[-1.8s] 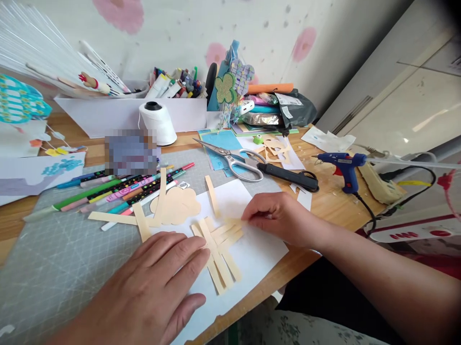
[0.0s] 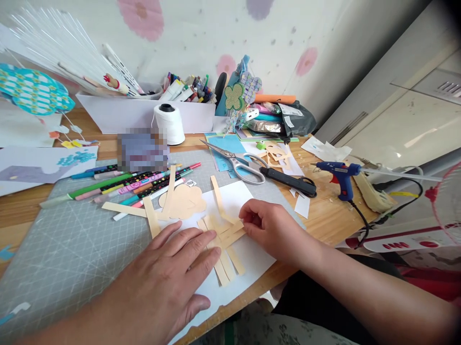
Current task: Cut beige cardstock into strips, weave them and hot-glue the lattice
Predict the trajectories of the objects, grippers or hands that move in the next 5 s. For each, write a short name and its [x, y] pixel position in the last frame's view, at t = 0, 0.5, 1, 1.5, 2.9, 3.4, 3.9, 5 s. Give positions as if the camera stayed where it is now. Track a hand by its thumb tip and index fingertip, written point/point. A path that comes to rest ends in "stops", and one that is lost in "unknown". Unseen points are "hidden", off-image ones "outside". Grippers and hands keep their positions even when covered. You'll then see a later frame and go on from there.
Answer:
woven beige cardstock lattice: [223, 247] [223, 247] [225, 244] [224, 245] [223, 250] [223, 250] [223, 251] [223, 238]
beige cardstock strip: [218, 196] [218, 196] [218, 196] [218, 196] [218, 196] [218, 196] [218, 196] [235, 205]
left hand: [216, 290]/[222, 258] [215, 290]/[223, 257] [215, 287]/[222, 259] [218, 296]/[221, 261] [201, 260]/[212, 252] [196, 249]/[209, 244] [211, 281]/[228, 245] [216, 313]/[233, 272]
right hand: [248, 224]/[242, 225] [247, 229]/[238, 222] [245, 244]/[229, 223] [234, 253]/[218, 219] unknown

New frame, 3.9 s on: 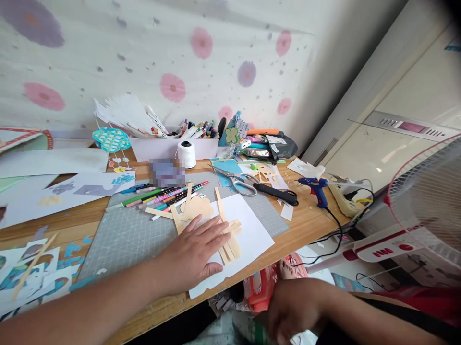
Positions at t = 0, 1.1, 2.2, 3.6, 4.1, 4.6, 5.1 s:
beige cardstock strip: [220, 203] [236, 209] [217, 218] [225, 211] [228, 219] [222, 223] hidden
left hand: [220, 262]/[231, 237] [224, 278]/[235, 253] [227, 288]/[232, 253] [224, 266]/[229, 244] [208, 238]/[217, 231] [208, 239]/[215, 232] [212, 238]/[217, 232]

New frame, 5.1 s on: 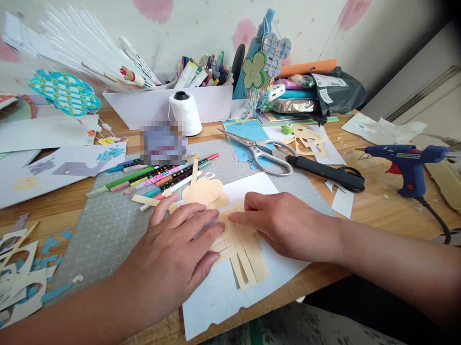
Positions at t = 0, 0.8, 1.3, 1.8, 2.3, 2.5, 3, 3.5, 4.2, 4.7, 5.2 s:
left hand: [218, 246]/[227, 233] [214, 246]/[223, 236] [215, 246]/[224, 234] [233, 280]/[234, 247] [231, 277]/[235, 246] [233, 276]/[235, 245] [232, 279]/[235, 246] [233, 281]/[235, 246] [227, 271]/[233, 247] [219, 261]/[227, 251] [234, 293]/[233, 252]
right hand: [256, 224]/[232, 223] [255, 226]/[226, 222] [245, 211]/[235, 210] [242, 204]/[232, 212] [236, 200]/[226, 208] [237, 200]/[227, 208] [238, 201]/[226, 207] [243, 203]/[239, 210] [247, 212]/[242, 224] [249, 213]/[245, 220] [248, 215]/[246, 222]

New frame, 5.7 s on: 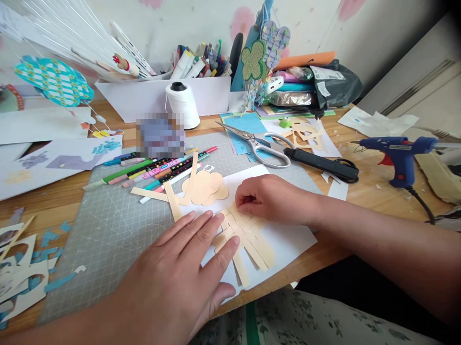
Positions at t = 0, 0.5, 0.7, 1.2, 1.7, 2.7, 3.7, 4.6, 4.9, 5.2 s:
woven beige cardstock lattice: [241, 237] [242, 236] [242, 237] [243, 237] [243, 232] [248, 240] [253, 233] [244, 225] stops
left hand: [238, 278]/[237, 245] [244, 310]/[243, 267] [241, 313]/[243, 269] [235, 283]/[242, 254] [227, 274]/[232, 246] [243, 304]/[234, 245] [244, 323]/[247, 249] [241, 317]/[240, 241] [243, 322]/[240, 243] [242, 333]/[237, 244]
right hand: [246, 206]/[242, 212] [246, 204]/[237, 212] [245, 205]/[237, 213] [246, 205]/[240, 213] [249, 201]/[244, 210] [241, 258]/[231, 212] [264, 247]/[243, 206] [253, 252]/[234, 208] [250, 255]/[234, 211] [249, 253]/[234, 211]

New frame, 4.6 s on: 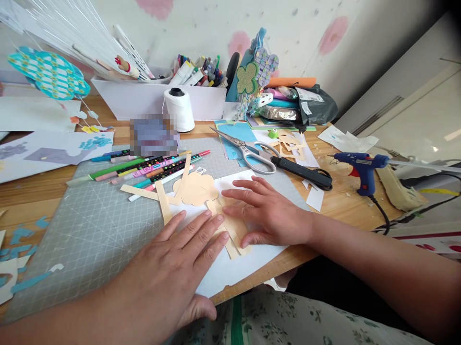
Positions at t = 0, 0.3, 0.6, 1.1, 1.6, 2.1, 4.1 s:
left hand: [224, 313]/[227, 240] [225, 317]/[227, 242] [224, 328]/[224, 243] [218, 324]/[229, 239] [215, 322]/[235, 245] [214, 320]/[232, 243] [223, 310]/[233, 235]
right hand: [238, 250]/[222, 209] [235, 253]/[223, 212] [235, 251]/[223, 211] [259, 258]/[239, 231] [241, 239]/[227, 204] [242, 241]/[227, 207] [228, 282]/[209, 284]

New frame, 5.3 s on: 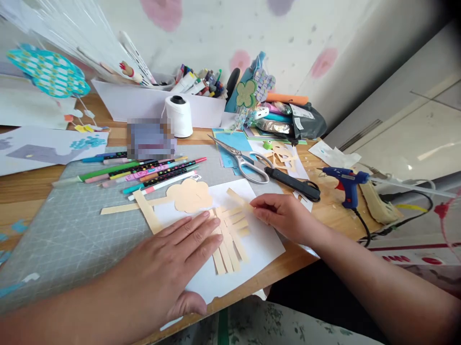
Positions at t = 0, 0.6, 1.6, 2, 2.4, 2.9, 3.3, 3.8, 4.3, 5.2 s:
beige cardstock strip: [241, 201] [229, 209] [230, 212] [233, 221] [232, 221] [231, 221] [229, 218] hidden hidden hidden
left hand: [208, 307]/[222, 241] [211, 297]/[223, 243] [209, 302]/[221, 246] [217, 307]/[224, 246] [215, 310]/[224, 246] [209, 306]/[222, 246] [203, 307]/[222, 248] [206, 301]/[224, 245] [206, 303]/[224, 251] [206, 335]/[226, 254]
right hand: [255, 209]/[250, 213] [246, 204]/[242, 210] [249, 212]/[244, 218] [250, 220]/[247, 224] [252, 220]/[252, 227] [253, 236]/[236, 223] [246, 238]/[227, 214] [243, 245]/[224, 215] [239, 243]/[226, 216] [236, 252]/[224, 215]

